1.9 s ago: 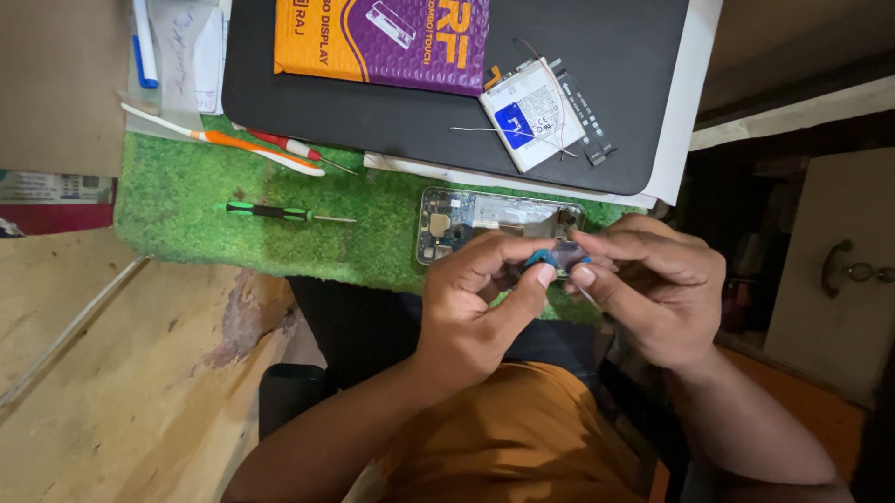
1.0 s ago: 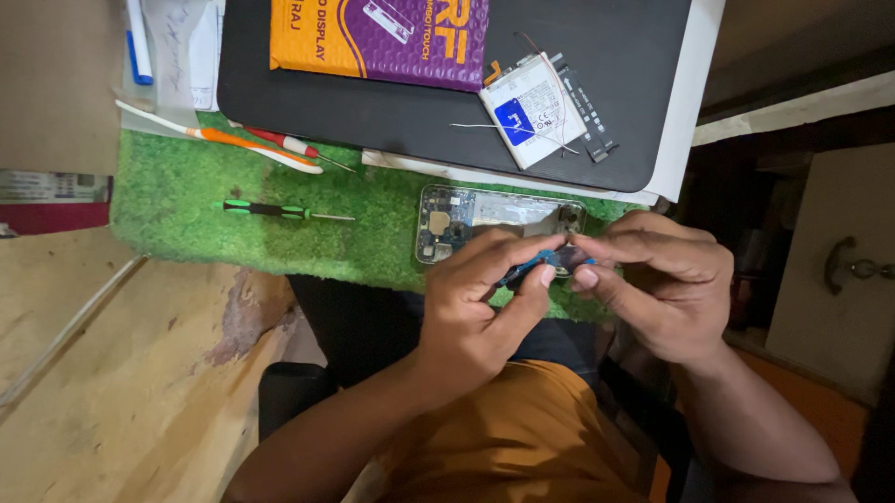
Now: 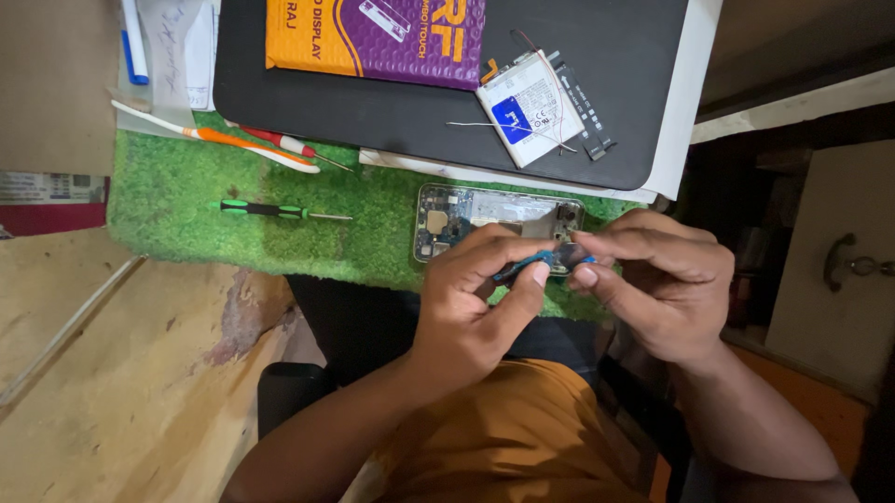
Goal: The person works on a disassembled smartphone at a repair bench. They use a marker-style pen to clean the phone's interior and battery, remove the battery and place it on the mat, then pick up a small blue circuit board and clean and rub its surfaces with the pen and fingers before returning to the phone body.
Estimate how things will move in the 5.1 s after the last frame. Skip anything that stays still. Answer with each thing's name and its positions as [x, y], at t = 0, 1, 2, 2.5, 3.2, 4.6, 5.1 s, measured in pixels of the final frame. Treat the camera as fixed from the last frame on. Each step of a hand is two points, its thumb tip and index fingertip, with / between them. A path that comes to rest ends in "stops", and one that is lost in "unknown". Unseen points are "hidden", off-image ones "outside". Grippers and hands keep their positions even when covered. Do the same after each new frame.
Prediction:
small blue circuit board: [524, 265] [538, 260] [554, 276] [556, 279] [541, 273] [531, 261] [531, 260]
white and blue pen-style tool with flat tip: [587, 260] [586, 260] [581, 280] [580, 286] [584, 270] [599, 268] [598, 268]
left hand: [541, 274]/[555, 249] [546, 274]/[560, 243] [547, 277]/[569, 267] [551, 280]/[572, 270] [551, 284]/[569, 251] [544, 267]/[555, 235] [543, 268]/[555, 235]
right hand: [582, 271]/[582, 236] [582, 271]/[584, 238] [586, 288]/[596, 265] [585, 291]/[597, 272] [594, 279]/[602, 252] [579, 267]/[591, 231] [583, 266]/[591, 234]

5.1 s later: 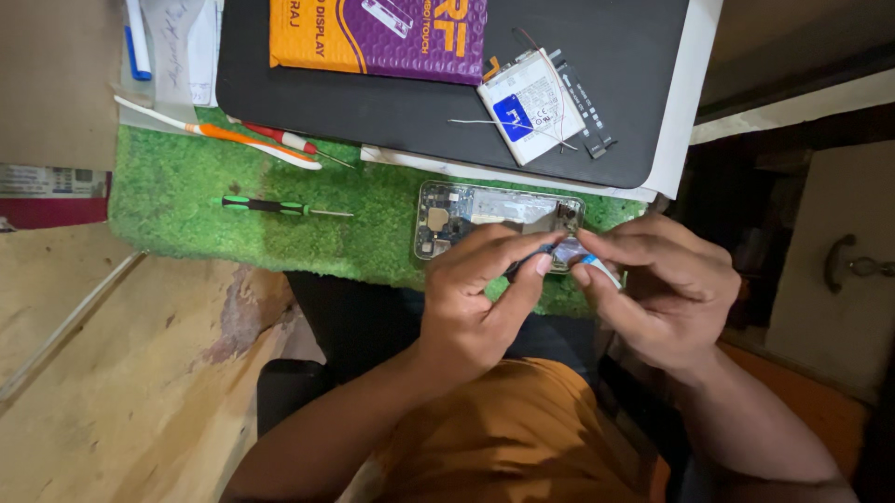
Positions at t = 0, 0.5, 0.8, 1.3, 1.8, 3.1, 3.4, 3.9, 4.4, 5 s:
small blue circuit board: [531, 258] [535, 256] [534, 252] [537, 254] [528, 260] [538, 284] [535, 293] stops
left hand: [543, 266]/[556, 234] [540, 264]/[558, 231] [542, 262]/[557, 228] [544, 268]/[560, 216] [548, 269]/[554, 219] [535, 259]/[551, 245] [536, 263]/[549, 250] stops
right hand: [583, 265]/[591, 233] [572, 265]/[583, 231] [575, 262]/[586, 227] [588, 266]/[598, 231] [580, 265]/[588, 234] [576, 270]/[588, 241] [577, 272]/[589, 244] stops

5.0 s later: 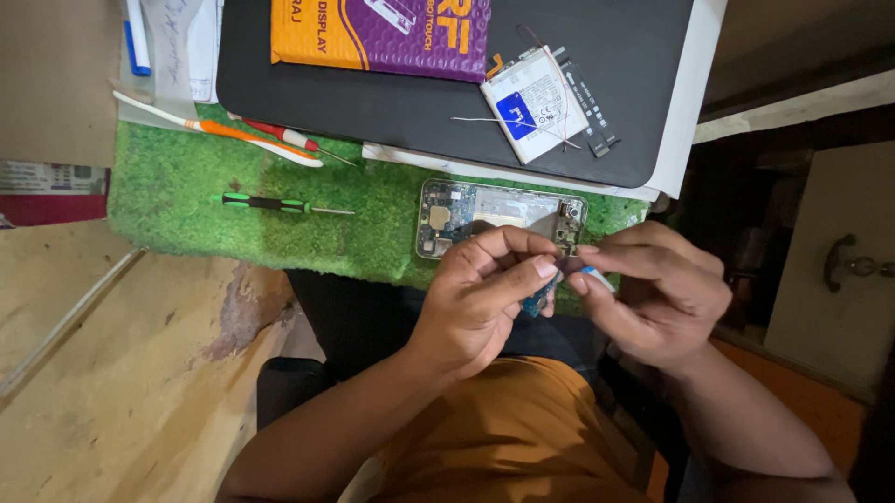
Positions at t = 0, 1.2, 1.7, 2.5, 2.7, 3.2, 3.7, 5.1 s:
small blue circuit board: [540, 296] [530, 290] [531, 293] [535, 294] [532, 295] [541, 276] [535, 262] [534, 260]
white and blue pen-style tool with flat tip: [596, 278] [582, 281] [591, 273] [589, 287] [588, 287] [602, 260] [621, 290] hidden
left hand: [539, 263]/[550, 253] [529, 256]/[538, 245] [530, 260]/[539, 249] [537, 263]/[542, 251] [538, 265]/[543, 253] [533, 261]/[532, 244] [530, 267]/[513, 249] [523, 260]/[501, 247]
right hand: [581, 274]/[595, 247] [565, 281]/[575, 251] [573, 273]/[587, 244] [571, 289]/[583, 260] [570, 288]/[581, 258] [599, 249]/[607, 213] [558, 291]/[572, 254] [541, 300]/[552, 252]

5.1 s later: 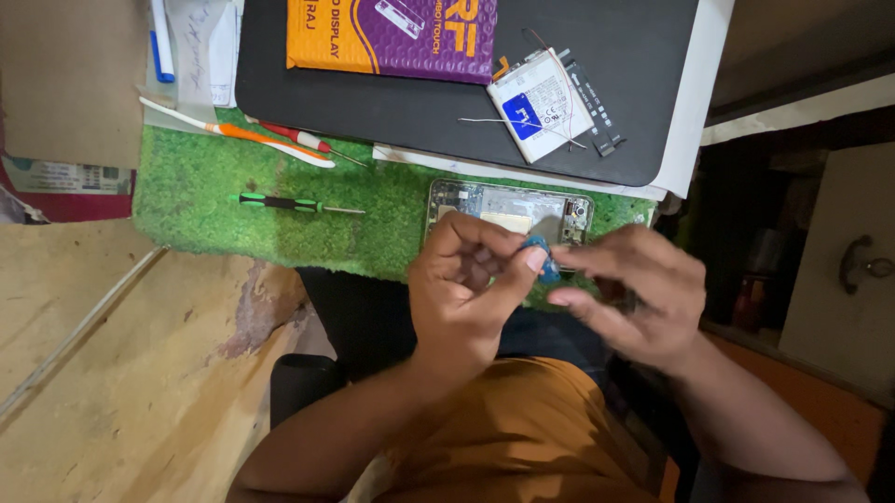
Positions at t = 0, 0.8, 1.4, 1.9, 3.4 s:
left hand: [531, 259]/[508, 247] [545, 265]/[537, 238] [545, 273]/[546, 246] [543, 270]/[541, 246] [290, 171]/[300, 171]
right hand: [548, 300]/[560, 252] [580, 262]/[585, 230] [574, 265]/[578, 237] [569, 271]/[576, 249] [541, 246]/[542, 232]

